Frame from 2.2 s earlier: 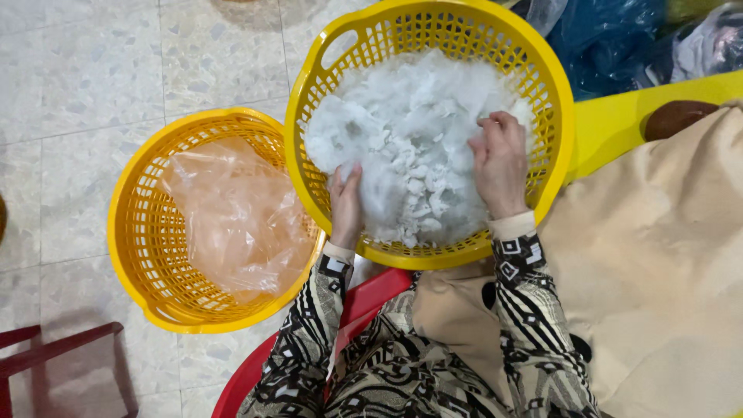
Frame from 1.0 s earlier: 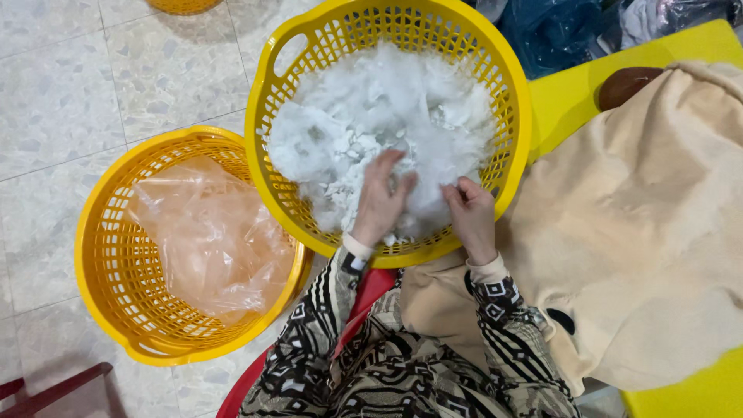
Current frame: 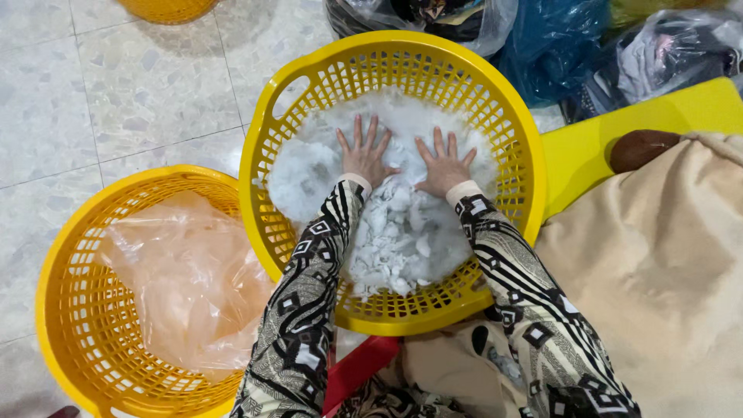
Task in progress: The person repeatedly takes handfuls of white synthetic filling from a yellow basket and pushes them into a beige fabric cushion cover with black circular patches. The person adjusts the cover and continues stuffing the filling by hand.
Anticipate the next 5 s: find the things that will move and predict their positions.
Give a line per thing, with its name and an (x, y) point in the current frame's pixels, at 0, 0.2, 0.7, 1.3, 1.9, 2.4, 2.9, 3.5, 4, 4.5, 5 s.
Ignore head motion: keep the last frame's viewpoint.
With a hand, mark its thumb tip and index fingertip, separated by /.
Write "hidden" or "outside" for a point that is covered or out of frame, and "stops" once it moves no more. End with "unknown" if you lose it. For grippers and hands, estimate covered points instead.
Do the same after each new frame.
white synthetic filling: (385, 186) (383, 181) (382, 198) (382, 203) (396, 189) (390, 185) (386, 189) (393, 201) (395, 192) (399, 197) (404, 201)
left hand: (401, 173)/(389, 130) (401, 168)/(388, 128) (299, 197)/(276, 156) (295, 200)/(288, 186) (359, 223)/(359, 215) (293, 169)/(303, 174) (263, 151)/(271, 162) (360, 196)/(364, 188) (336, 208)/(330, 192) (410, 262)/(380, 211) (367, 241)/(374, 229)
right hand: (415, 190)/(417, 138) (418, 187)/(419, 139) (417, 211)/(418, 171) (413, 250)/(422, 221) (404, 236)/(400, 225) (433, 255)/(430, 247) (483, 235)/(478, 213) (398, 214)/(413, 171) (381, 300)/(372, 264) (407, 236)/(403, 241) (561, 240)/(570, 211)

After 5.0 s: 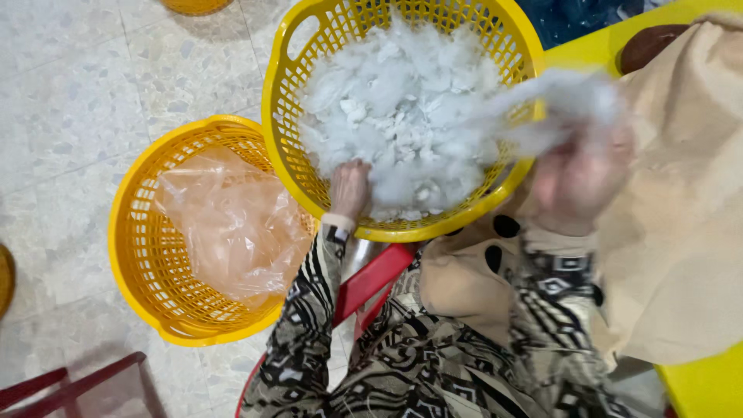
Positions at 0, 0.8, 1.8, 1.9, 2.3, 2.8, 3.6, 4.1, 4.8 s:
left hand: (376, 176)/(382, 163) (415, 142)/(410, 144) (342, 119)/(328, 93) (355, 131)/(332, 94) (369, 180)/(365, 172) (335, 148)/(340, 146) (414, 155)/(405, 141) (423, 176)/(411, 148) (365, 90)/(364, 101)
right hand: (562, 119)/(571, 86) (439, 144)/(440, 145) (499, 88)/(504, 64) (496, 99)/(501, 71) (429, 164)/(427, 135) (434, 173)/(425, 163) (426, 188)/(422, 170) (420, 160)/(436, 137) (447, 169)/(439, 156)

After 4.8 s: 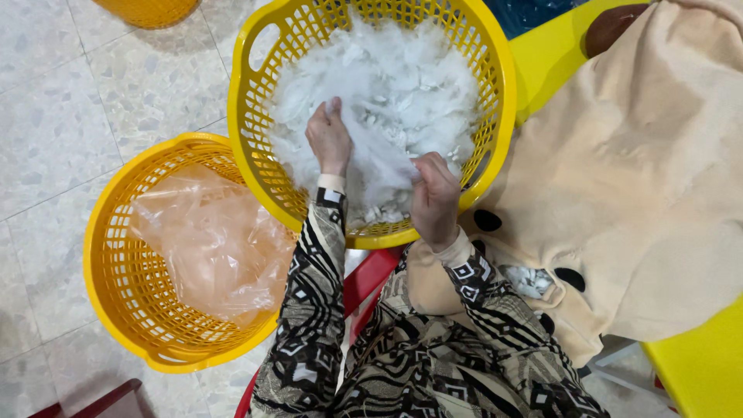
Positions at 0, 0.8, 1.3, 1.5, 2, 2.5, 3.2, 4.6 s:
white synthetic filling: (374, 116) (367, 131) (362, 133) (354, 130) (356, 133) (358, 125) (362, 132) (354, 132)
left hand: (333, 101)/(334, 111) (288, 115)/(290, 122) (298, 127)/(273, 116) (379, 157)/(375, 140) (284, 128)/(291, 131) (395, 183)/(394, 179) (316, 221)/(297, 182) (403, 178)/(372, 138)
right hand: (417, 176)/(408, 164) (510, 196)/(507, 190) (444, 155)/(447, 144) (406, 164)/(405, 169) (426, 167)/(426, 176) (410, 173)/(420, 144) (439, 148)/(441, 116) (408, 138)/(412, 146)

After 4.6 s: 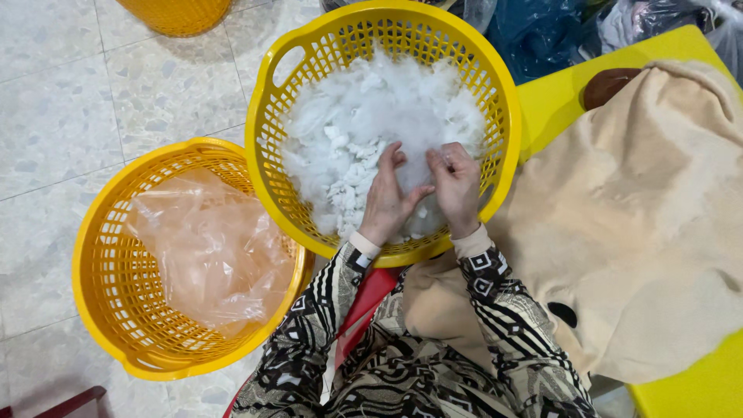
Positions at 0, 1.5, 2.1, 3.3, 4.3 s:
left hand: (421, 191)/(397, 149) (337, 124)/(339, 119) (412, 173)/(406, 159) (365, 167)/(363, 165) (299, 175)/(293, 166)
right hand: (432, 154)/(434, 162) (471, 169)/(464, 157) (435, 175)/(435, 180) (381, 184)/(387, 177) (401, 193)/(400, 170)

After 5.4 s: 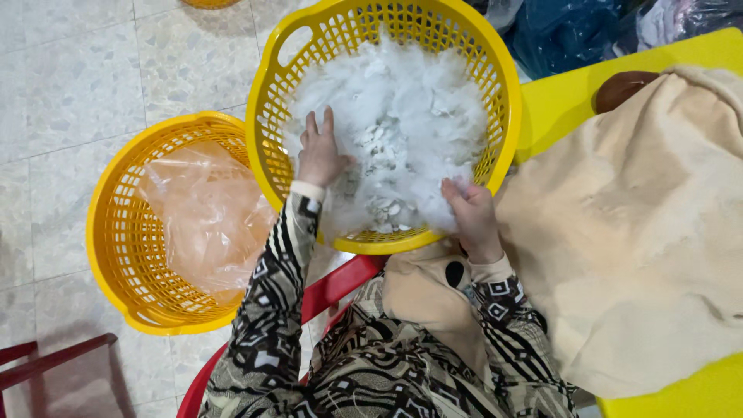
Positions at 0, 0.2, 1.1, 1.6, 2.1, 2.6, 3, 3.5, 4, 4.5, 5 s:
left hand: (353, 160)/(329, 107) (388, 209)/(388, 144) (273, 127)/(275, 132) (360, 160)/(362, 153) (265, 132)/(276, 124) (415, 177)/(395, 155) (404, 189)/(400, 193) (361, 173)/(358, 170) (380, 152)/(378, 144) (282, 128)/(277, 114) (362, 165)/(345, 124)
right hand: (445, 185)/(439, 195) (433, 182)/(424, 183) (463, 189)/(468, 190) (380, 182)/(390, 161) (418, 174)/(414, 163) (423, 166)/(426, 158) (449, 139)/(442, 143) (454, 130)/(467, 108) (398, 162)/(401, 147) (417, 160)/(421, 166) (415, 166)/(419, 161)

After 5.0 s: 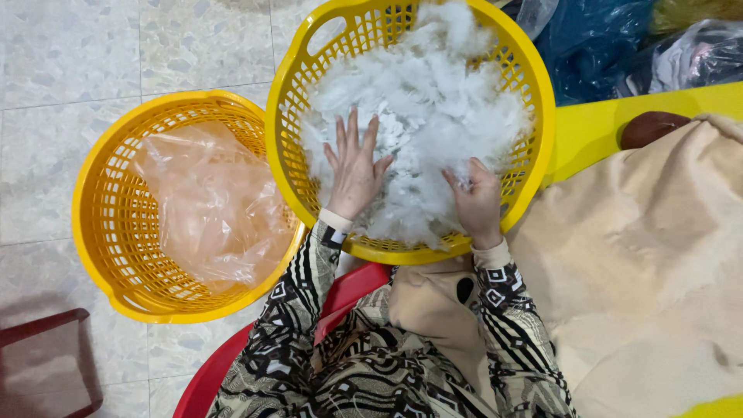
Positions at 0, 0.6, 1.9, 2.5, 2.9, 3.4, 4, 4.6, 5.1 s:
white synthetic filling: (413, 130) (415, 129) (431, 147) (438, 154) (438, 150) (442, 151) (424, 128) (437, 136) (469, 190)
beige cushion cover with black patches: (618, 274) (618, 274) (618, 274) (618, 274) (618, 274) (618, 274) (618, 274) (618, 274) (626, 355)
left hand: (388, 165)/(377, 121) (383, 161)/(381, 159) (424, 223)/(437, 212) (335, 113)/(335, 104) (348, 125)/(349, 115) (358, 135)/(363, 119) (419, 175)/(441, 109) (420, 162)/(429, 125) (500, 239)/(506, 229)
right hand: (445, 173)/(449, 168) (421, 159)/(420, 148) (440, 236)/(451, 205) (495, 233)/(492, 226) (454, 183)/(487, 135) (426, 174)/(429, 171) (432, 143)/(462, 90) (470, 152)/(468, 135) (590, 367)/(579, 346)

